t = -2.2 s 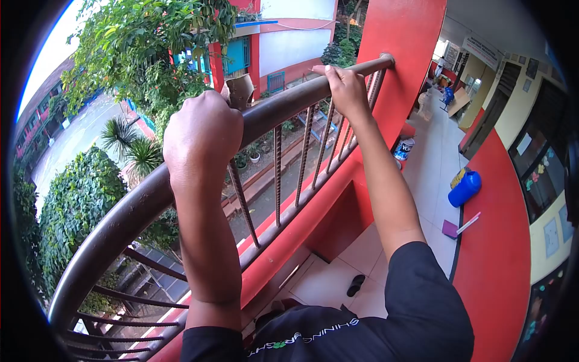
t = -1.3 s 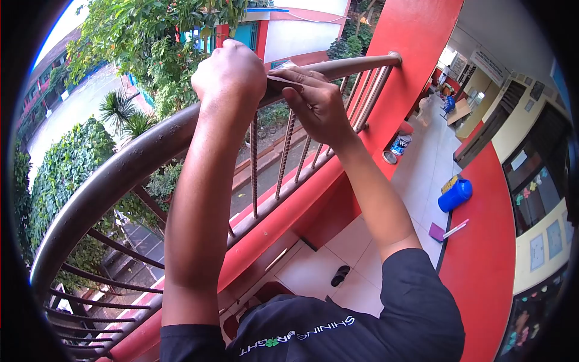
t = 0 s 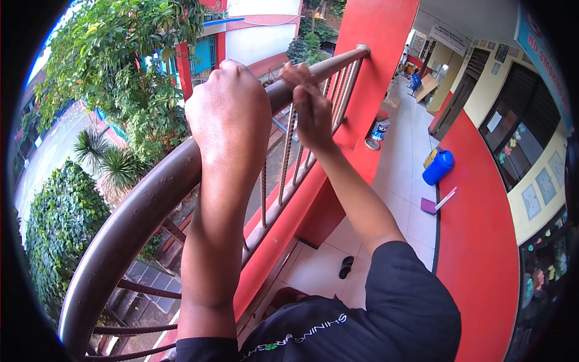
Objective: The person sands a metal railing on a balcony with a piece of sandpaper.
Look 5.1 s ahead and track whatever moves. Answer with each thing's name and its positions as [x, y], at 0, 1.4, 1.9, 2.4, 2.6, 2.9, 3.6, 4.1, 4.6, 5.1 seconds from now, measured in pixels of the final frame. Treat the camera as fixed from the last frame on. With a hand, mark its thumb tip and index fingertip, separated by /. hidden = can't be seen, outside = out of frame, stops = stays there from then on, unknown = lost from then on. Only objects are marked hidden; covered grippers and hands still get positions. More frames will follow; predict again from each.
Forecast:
brown sandpaper sheet: hidden [224, 80] [250, 73] [244, 70] [245, 69] [249, 70] [248, 69] [320, 57] [322, 54] [312, 55]
small folded sandpaper piece: [293, 74] [280, 81] [322, 69] [348, 62] [350, 64] [341, 69] [346, 69] [371, 60] [349, 72] [340, 70]
left hand: [237, 82]/[234, 89] [216, 85]/[202, 76] [244, 71]/[229, 71] [239, 68]/[228, 65] [241, 70]/[229, 68] [245, 69]/[232, 66] [238, 69]/[223, 68] [320, 56]/[314, 59] [317, 49]/[304, 54] [306, 58]/[303, 62]
right hand: [308, 81]/[294, 68] [305, 68]/[294, 83] [325, 92]/[317, 82] [344, 66]/[337, 58] [343, 67]/[339, 58] [346, 65]/[346, 60] [353, 62]/[344, 57] [374, 61]/[369, 57] [355, 69]/[349, 65] [343, 64]/[337, 61]

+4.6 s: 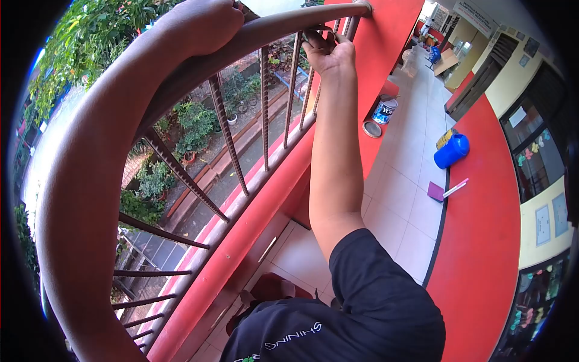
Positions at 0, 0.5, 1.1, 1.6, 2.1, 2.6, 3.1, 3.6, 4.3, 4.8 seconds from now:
brown sandpaper sheet: [248, 13] [234, 18] [218, 24] [219, 23] [229, 19] [233, 19] [230, 20] [231, 21] [227, 21] [225, 20]
small folded sandpaper piece: [324, 36] [316, 32] [318, 31] [336, 26] [299, 31] [292, 41] [288, 45] [286, 44] [292, 43] [279, 6]
left hand: [233, 6]/[219, 19] [215, 27]/[220, 33] [187, 40]/[186, 37] [189, 39]/[186, 42] [211, 19]/[209, 27] [214, 23]/[233, 23] [220, 26]/[228, 30] [225, 23]/[227, 30] [234, 21]/[239, 30] [225, 20]/[219, 30]
right hand: [336, 31]/[323, 25] [321, 24]/[310, 20] [332, 20]/[317, 15] [338, 15]/[325, 9] [295, 35]/[289, 26] [308, 33]/[288, 26] [299, 32]/[281, 22] [295, 35]/[283, 31] [304, 40]/[279, 26] [323, 25]/[281, 3]

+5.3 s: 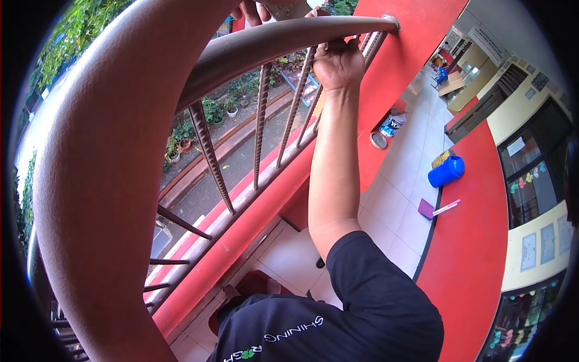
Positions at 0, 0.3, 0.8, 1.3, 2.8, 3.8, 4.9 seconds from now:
brown sandpaper sheet: [289, 9] [287, 9] [286, 8] [290, 7] outside [316, 189] hidden
small folded sandpaper piece: [335, 43] [337, 47] [342, 57] [346, 34] [363, 42] [330, 205] [343, 73]
left hand: [297, 11]/[287, 17] [295, 12]/[282, 17] [294, 15]/[283, 19] [296, 9]/[285, 18] outside [320, 201]/[318, 191] outside
right hand: [359, 35]/[344, 19] [361, 39]/[341, 19] [361, 45]/[337, 35] [339, 23]/[337, 31] [379, 44]/[353, 40] [328, 195]/[324, 193] [347, 59]/[351, 52]

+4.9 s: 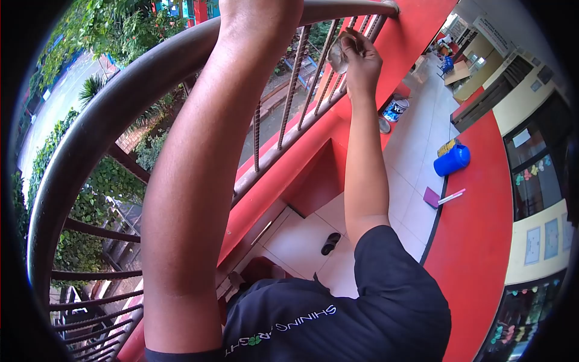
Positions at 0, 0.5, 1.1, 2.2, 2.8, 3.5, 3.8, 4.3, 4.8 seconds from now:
small folded sandpaper piece: [339, 52] [327, 69] [319, 56] [328, 40] [323, 46] [322, 32] [318, 63] [305, 87] [298, 113]
right hand: [343, 39]/[347, 33] [327, 56]/[341, 62] [313, 56]/[328, 44] [316, 35]/[340, 32] [310, 36]/[312, 53] [313, 30]/[308, 43] [306, 59]/[299, 71] [296, 84]/[291, 93] [283, 111]/[285, 117]

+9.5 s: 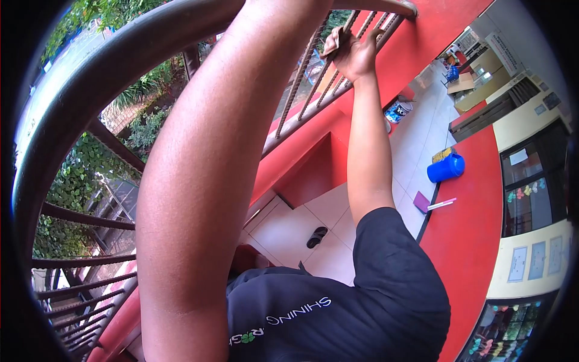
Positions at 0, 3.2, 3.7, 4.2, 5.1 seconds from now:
small folded sandpaper piece: hidden hidden hidden [309, 164] [303, 58]

